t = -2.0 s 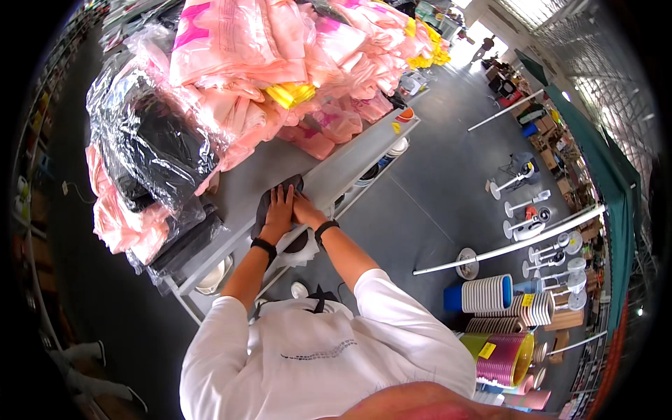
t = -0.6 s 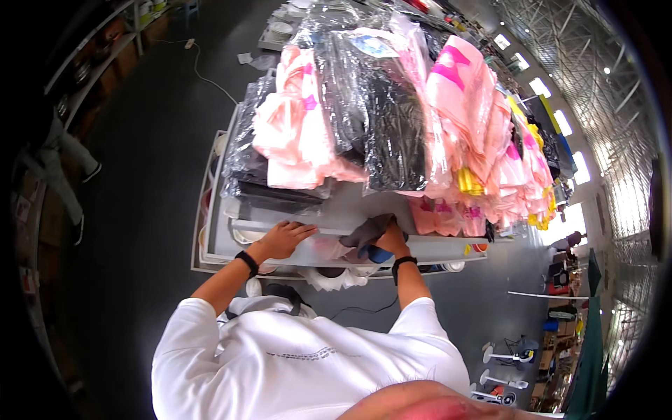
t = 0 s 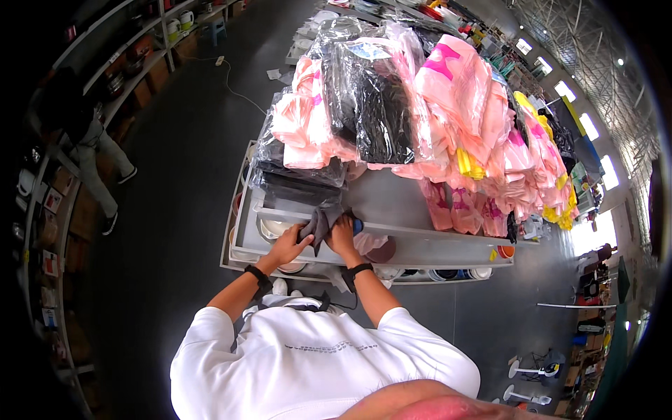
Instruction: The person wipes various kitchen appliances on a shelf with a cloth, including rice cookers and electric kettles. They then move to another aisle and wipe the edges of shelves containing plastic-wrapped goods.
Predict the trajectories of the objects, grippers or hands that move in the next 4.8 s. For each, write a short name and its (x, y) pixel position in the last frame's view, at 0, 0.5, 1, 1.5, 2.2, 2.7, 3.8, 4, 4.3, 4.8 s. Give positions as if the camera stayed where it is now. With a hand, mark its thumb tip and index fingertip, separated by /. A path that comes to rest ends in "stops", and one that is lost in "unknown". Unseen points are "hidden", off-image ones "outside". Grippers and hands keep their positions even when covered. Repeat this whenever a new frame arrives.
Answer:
gray and blue cleaning cloth: (328, 224) (344, 227) (291, 216) (279, 217) (279, 215) (278, 213) (285, 221) (307, 227) (270, 229) (266, 181)
left hand: (312, 239)/(306, 227) (315, 230)/(316, 237) (263, 211)/(261, 214) (251, 215)/(255, 209) (263, 213)/(271, 215) (269, 221)/(279, 221) (263, 228)/(269, 230) (276, 244)/(282, 241) (252, 250)/(259, 240) (255, 215)/(267, 181)
right hand: (324, 232)/(330, 218) (344, 235)/(350, 221) (302, 241)/(301, 222) (299, 241)/(297, 224) (276, 236)/(283, 222) (266, 221)/(272, 205) (294, 235)/(294, 228) (308, 234)/(311, 224) (261, 242)/(266, 225) (259, 201)/(261, 189)

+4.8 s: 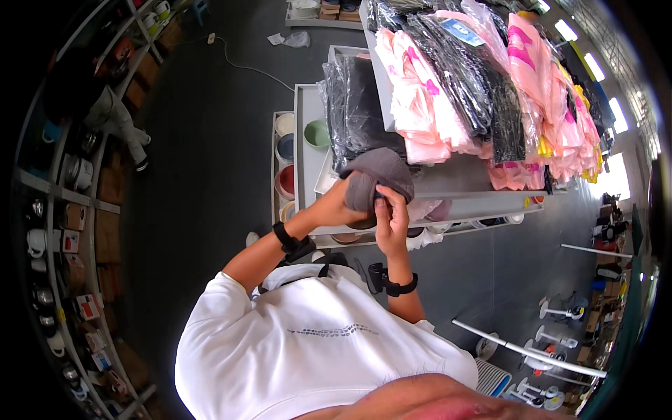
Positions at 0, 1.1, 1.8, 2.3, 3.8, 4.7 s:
gray and blue cleaning cloth: (378, 177) (380, 111) (382, 114) (373, 66) (288, 209) (316, 233)
left hand: (369, 215)/(376, 176) (374, 122)/(386, 86) (387, 106)/(392, 99) (376, 68)/(382, 60) (279, 205)/(292, 205) (302, 226)/(307, 220)
right hand: (380, 202)/(379, 189) (410, 129)/(428, 102) (366, 164)/(394, 162) (349, 201)/(365, 211) (282, 206)/(292, 213) (308, 226)/(311, 225)

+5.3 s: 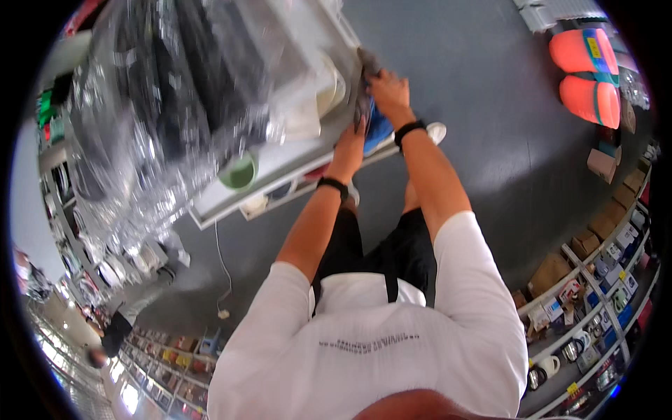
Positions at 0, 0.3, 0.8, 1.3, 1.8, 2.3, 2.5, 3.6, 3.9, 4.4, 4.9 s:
gray and blue cleaning cloth: (371, 103) (362, 129) (324, 162) (389, 154) (336, 169) (345, 159) (297, 179) (322, 162) (296, 179) (234, 215) (242, 230)
left hand: (358, 140)/(362, 116) (331, 162)/(327, 146) (309, 175)/(301, 158) (362, 153)/(353, 132) (326, 165)/(316, 152) (318, 174)/(307, 153) (274, 191)/(266, 175) (308, 180)/(302, 158) (275, 197)/(270, 177) (213, 222)/(203, 213) (227, 232)/(218, 227)
right hand: (370, 89)/(371, 84) (364, 146)/(371, 143) (339, 198)/(332, 185) (417, 175)/(421, 170) (353, 209)/(352, 196) (380, 168)/(378, 152) (319, 207)/(317, 196) (332, 161)/(337, 138) (306, 187)/(301, 164) (254, 237)/(252, 227) (265, 239)/(271, 231)

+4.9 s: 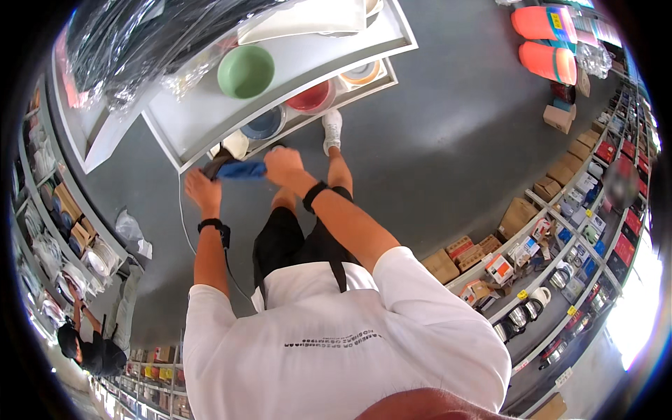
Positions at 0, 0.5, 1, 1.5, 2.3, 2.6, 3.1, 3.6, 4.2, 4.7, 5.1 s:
gray and blue cleaning cloth: (233, 168) (312, 86) (368, 64) (294, 93) (328, 76) (354, 67) (308, 89) (367, 63) (377, 51) (364, 60) (362, 55)
left hand: (212, 177)/(200, 170) (304, 106)/(298, 76) (361, 79)/(351, 56) (282, 110)/(276, 91) (309, 81)/(302, 84) (329, 85)/(323, 78) (272, 113)/(271, 101) (360, 83)/(356, 76) (356, 80)/(351, 64) (341, 99)/(331, 87) (341, 88)/(332, 77)
right hand: (267, 172)/(273, 163) (326, 83)/(328, 74) (388, 60)/(386, 45) (300, 95)/(298, 84) (340, 76)/(338, 58) (377, 67)/(378, 42) (330, 79)/(327, 66) (362, 60)/(368, 50) (366, 38)/(370, 27) (346, 82)/(351, 62) (356, 71)/(368, 44)

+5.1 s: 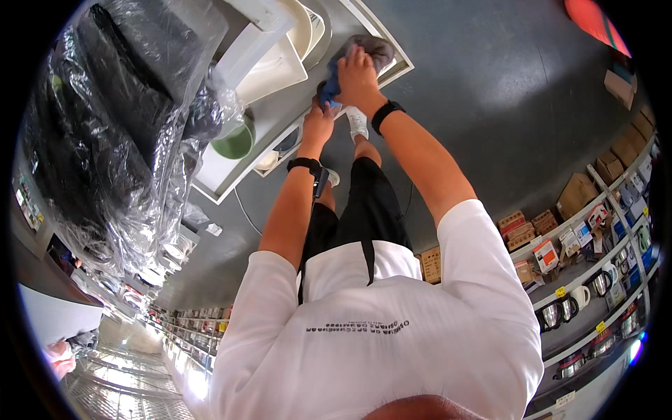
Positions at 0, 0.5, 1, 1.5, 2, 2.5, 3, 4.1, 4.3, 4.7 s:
gray and blue cleaning cloth: (346, 68) (329, 133) (290, 166) (271, 193) (254, 187) (271, 172) (233, 165) (235, 200) (241, 209) (239, 166)
left hand: (332, 110)/(324, 98) (311, 141)/(304, 126) (273, 170)/(263, 152) (267, 181)/(263, 172) (264, 199)/(265, 197) (272, 191)/(272, 189) (250, 179)/(256, 177) (270, 193)/(266, 186) (264, 211)/(261, 208) (255, 192)/(259, 186)
right hand: (340, 93)/(347, 59) (319, 149)/(337, 129) (298, 189)/(318, 184) (259, 190)/(266, 191) (253, 181)/(243, 164) (270, 158)/(279, 145) (221, 165)/(221, 155) (234, 224)/(231, 222) (228, 208)/(228, 206) (225, 157)/(231, 134)

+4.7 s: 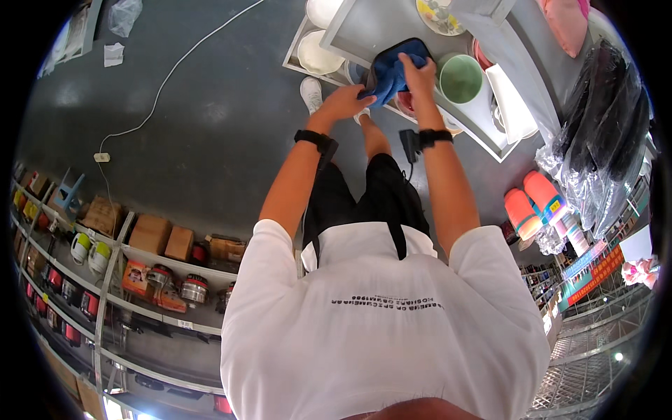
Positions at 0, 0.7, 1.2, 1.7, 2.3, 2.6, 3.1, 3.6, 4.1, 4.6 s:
gray and blue cleaning cloth: (393, 69) (371, 74) (314, 56) (409, 99) (389, 75) (412, 84) (514, 3) (505, 23) (501, 62) (496, 38)
left hand: (373, 102)/(361, 96) (336, 95)/(334, 78) (284, 64)/(272, 63) (403, 145)/(402, 130) (372, 78)/(366, 75) (380, 67)/(382, 61) (511, 5)/outside outside (457, 53)/(452, 41) (453, 30)/(457, 31)
right hand: (407, 54)/(428, 56) (419, 75)/(417, 75) (326, 60)/(336, 40) (414, 97)/(414, 80) (391, 93)/(392, 75) (422, 104)/(430, 85) (497, 10)/outside (498, 22)/(514, 16) (516, 95)/(541, 98) (523, 41)/(542, 38)

